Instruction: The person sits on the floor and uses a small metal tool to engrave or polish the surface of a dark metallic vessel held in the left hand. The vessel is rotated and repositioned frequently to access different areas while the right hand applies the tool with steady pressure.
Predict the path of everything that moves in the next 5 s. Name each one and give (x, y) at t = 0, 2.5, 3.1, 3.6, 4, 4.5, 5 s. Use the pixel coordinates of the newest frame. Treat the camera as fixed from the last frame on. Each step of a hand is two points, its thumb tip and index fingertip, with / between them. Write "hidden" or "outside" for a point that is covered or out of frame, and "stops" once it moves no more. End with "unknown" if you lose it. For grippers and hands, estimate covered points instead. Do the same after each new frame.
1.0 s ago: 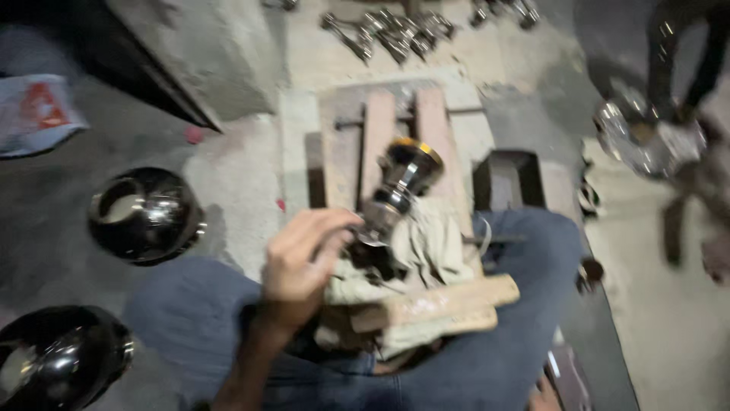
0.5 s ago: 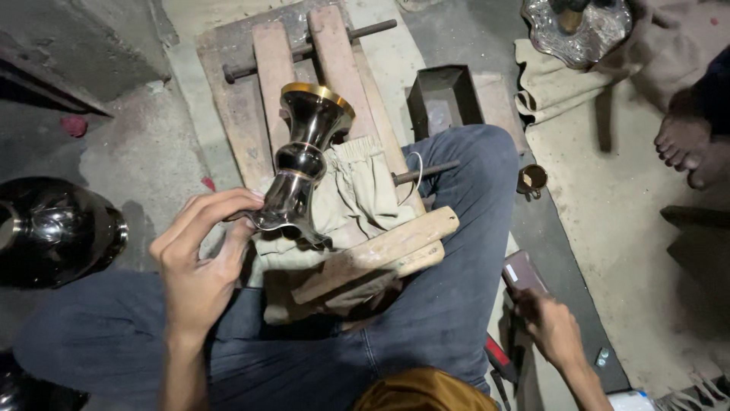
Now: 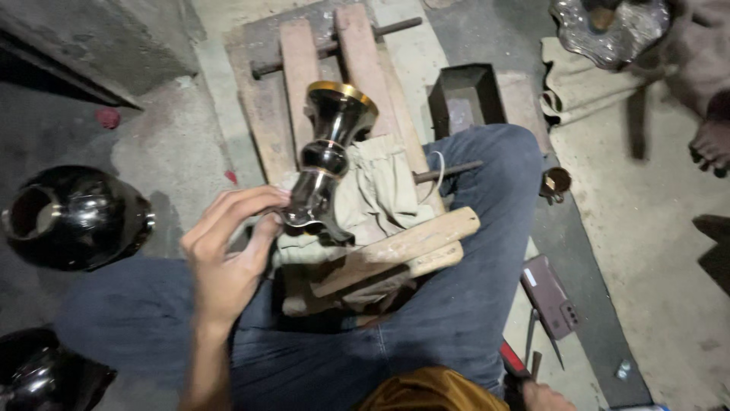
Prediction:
dark metal vase with fluted mouth and gold rim: (325, 160) (294, 146) (284, 149) (270, 148) (172, 46) (184, 131) (283, 178)
thin metal engraving tool: (535, 368) hidden (394, 41) (399, 88) (362, 152) (381, 58) (396, 92)
beige cloth: (376, 194) (376, 194) (376, 194) (376, 194) (320, 191) (317, 184) (292, 157)
left hand: (273, 214)/(275, 197) (260, 204)/(252, 177) (339, 228)/(266, 164) (287, 226)/(241, 137) (233, 185)/(75, 94) (191, 249)/(63, 151) (300, 272)/(250, 174)
right hand: (517, 374)/(522, 373) (551, 260)/(557, 251) (390, 55)/(402, 16) (397, 69)/(392, 68) (363, 182)/(377, 154) (364, 98)/(357, 73) (390, 104)/(386, 64)

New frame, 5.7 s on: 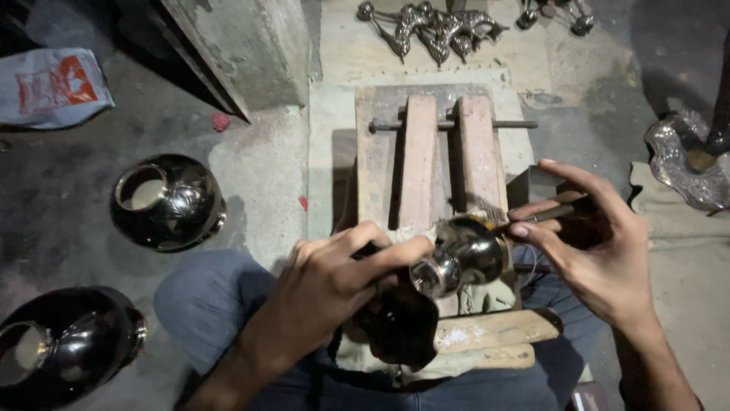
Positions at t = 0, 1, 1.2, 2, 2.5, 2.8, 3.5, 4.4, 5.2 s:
dark metal vase with fluted mouth and gold rim: (431, 282) (436, 277) (440, 279) (445, 277) (446, 289) (446, 299) (441, 260) (443, 268) (456, 286)
thin metal engraving tool: (543, 216) (527, 206) (533, 202) (539, 207) (550, 223) (553, 232) (575, 200) (526, 211) (539, 214)
left hand: (400, 282)/(427, 248) (428, 270)/(446, 226) (435, 273)/(452, 228) (430, 259)/(450, 222) (437, 269)/(461, 234) (432, 276)/(455, 243) (398, 242)/(410, 218) (435, 290)/(446, 289) (453, 298)/(479, 268)
right hand: (522, 226)/(543, 164) (516, 218)/(532, 202) (527, 228)/(545, 221) (516, 230)/(545, 229) (529, 247)/(559, 250) (527, 254)/(559, 258) (573, 198)/(577, 175) (522, 219)/(536, 177) (517, 228)/(524, 182)

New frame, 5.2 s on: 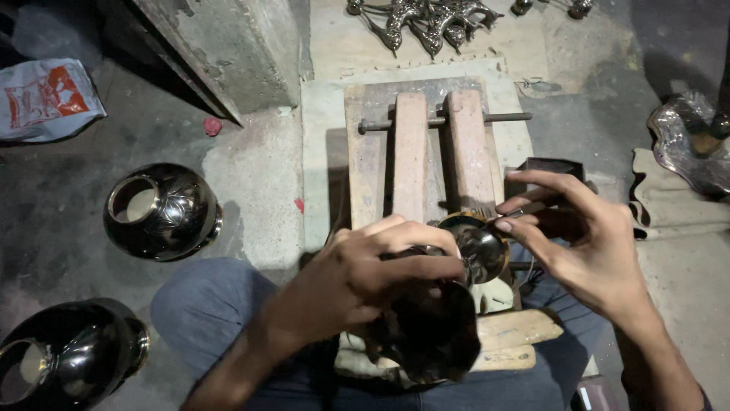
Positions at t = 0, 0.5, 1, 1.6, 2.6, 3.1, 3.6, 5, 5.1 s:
dark metal vase with fluted mouth and gold rim: (443, 291) (448, 293) (449, 292) (451, 298) (438, 299) (445, 294) (432, 273) (423, 263) (424, 263)
thin metal engraving tool: (529, 210) (537, 211) (540, 205) (547, 215) (563, 247) (564, 248) (556, 239) (551, 236) (549, 229)
left hand: (440, 303)/(465, 272) (438, 309)/(464, 282) (439, 299)/(465, 279) (447, 297)/(468, 279) (418, 270)/(434, 260) (397, 267)/(421, 253) (383, 235)/(385, 221) (395, 227)/(393, 212) (391, 225)/(392, 213)
right hand: (508, 226)/(514, 178) (515, 232)/(511, 208) (510, 229)/(511, 211) (526, 241)/(525, 225) (550, 268)/(555, 261) (533, 258)/(556, 264) (522, 239)/(541, 249) (515, 234)/(531, 249) (513, 230)/(532, 244)

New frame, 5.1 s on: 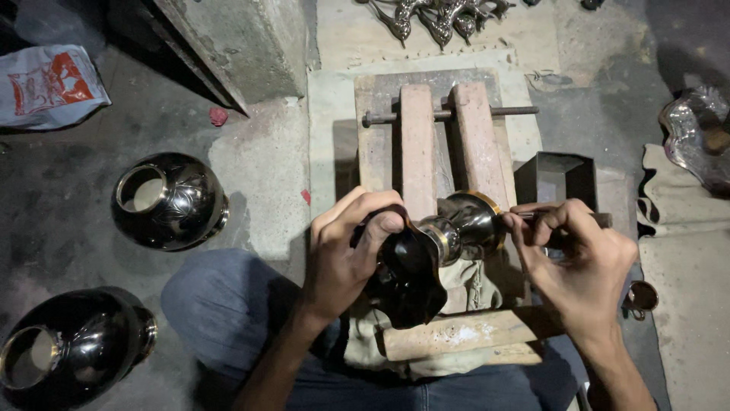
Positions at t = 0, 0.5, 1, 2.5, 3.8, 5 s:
dark metal vase with fluted mouth and gold rim: (429, 249) (414, 239) (420, 235) stops
thin metal engraving tool: (552, 218) (538, 225) (539, 211) (539, 224) stops
left hand: (398, 212)/(398, 201) (377, 189)/(379, 182) (425, 242)/(438, 188) (419, 201)/(433, 164) (423, 207)/(447, 171) (420, 200)/(434, 168)
right hand: (517, 219)/(535, 233) (503, 224)/(523, 239) (500, 218)/(521, 225) (505, 222)/(529, 242) stops

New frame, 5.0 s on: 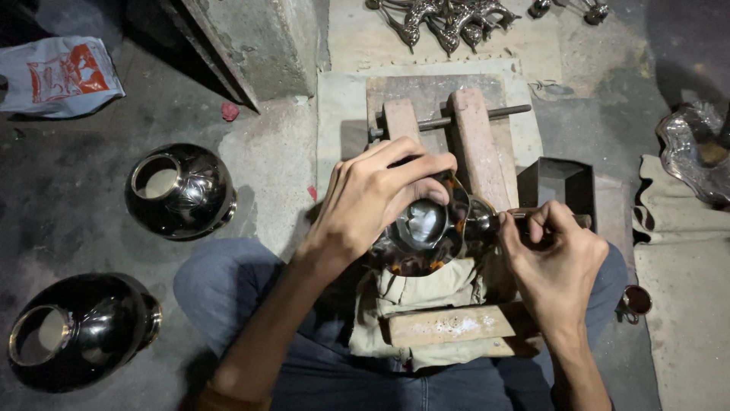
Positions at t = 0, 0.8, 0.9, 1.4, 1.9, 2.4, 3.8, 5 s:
left hand: (432, 195)/(448, 164) (445, 201)/(465, 163) (443, 205)/(466, 170) (429, 197)/(451, 168) (425, 196)/(442, 160) (420, 183)/(415, 156) (417, 183)/(422, 148) (444, 205)/(461, 174)
right hand: (512, 216)/(531, 235) (517, 219)/(521, 213) (509, 220)/(517, 207) (508, 217)/(511, 209) (508, 215)/(509, 207) (511, 225)/(513, 216) (512, 227)/(515, 218) (510, 221)/(513, 210)

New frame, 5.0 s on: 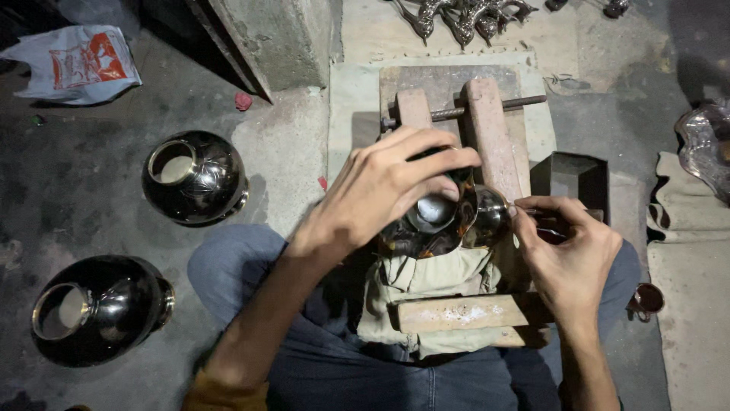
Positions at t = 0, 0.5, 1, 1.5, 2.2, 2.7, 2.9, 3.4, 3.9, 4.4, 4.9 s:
thin metal engraving tool: (552, 213) (550, 217) (551, 215) (551, 214) (551, 216) (551, 224) (552, 222) (572, 234) (527, 210) (518, 205) (520, 205)
left hand: (457, 191)/(476, 160) (425, 173)/(424, 141) (450, 173)/(461, 148) (456, 182)/(481, 155) (457, 182)/(477, 147) (438, 167)/(445, 138) (437, 166)/(440, 134) (393, 168)/(396, 157) (394, 185)/(396, 169) (407, 207)/(417, 180) (386, 199)/(404, 177)
right hand: (523, 211)/(526, 200) (521, 215)/(523, 206) (521, 216)/(522, 206) (522, 213)/(524, 203) (525, 213)/(527, 204) (520, 222)/(522, 211) (522, 219)/(523, 209) (558, 229)/(561, 220) (498, 213)/(505, 201) (490, 206)/(496, 197) (490, 206)/(494, 199)

